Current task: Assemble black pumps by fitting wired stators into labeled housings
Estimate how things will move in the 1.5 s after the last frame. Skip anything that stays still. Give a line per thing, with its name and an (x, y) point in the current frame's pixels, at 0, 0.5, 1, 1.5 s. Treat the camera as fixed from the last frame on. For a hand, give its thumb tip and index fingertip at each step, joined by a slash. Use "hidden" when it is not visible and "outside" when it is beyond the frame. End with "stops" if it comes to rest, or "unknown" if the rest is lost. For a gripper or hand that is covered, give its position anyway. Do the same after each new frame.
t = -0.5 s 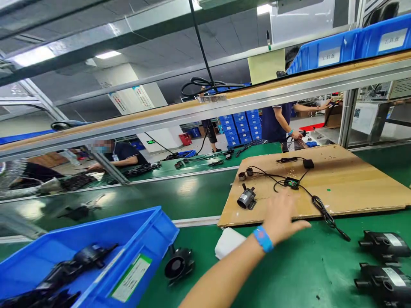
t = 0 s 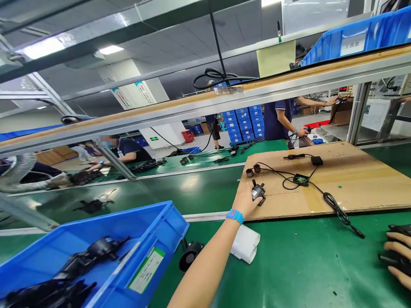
stator with black cable: (257, 169) (257, 169) (257, 169) (265, 168)
left hand: (261, 197)/(255, 186) (259, 199)/(256, 191) (274, 287)/(272, 274) outside

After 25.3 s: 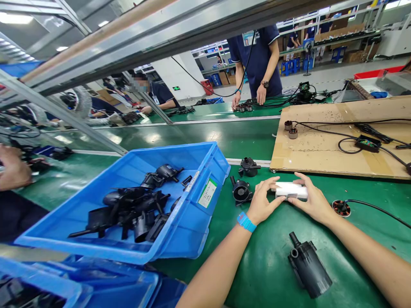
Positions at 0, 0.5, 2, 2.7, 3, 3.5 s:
left hand: (284, 198)/(278, 178) (290, 203)/(284, 182) (325, 306)/(308, 275) (322, 302)/(315, 279) (323, 302)/(316, 281) outside/(330, 278)
right hand: (290, 196)/(295, 174) (293, 192)/(293, 183) (322, 266)/(325, 245) (319, 267)/(326, 247) (318, 267)/(327, 247) (350, 241)/(362, 241)

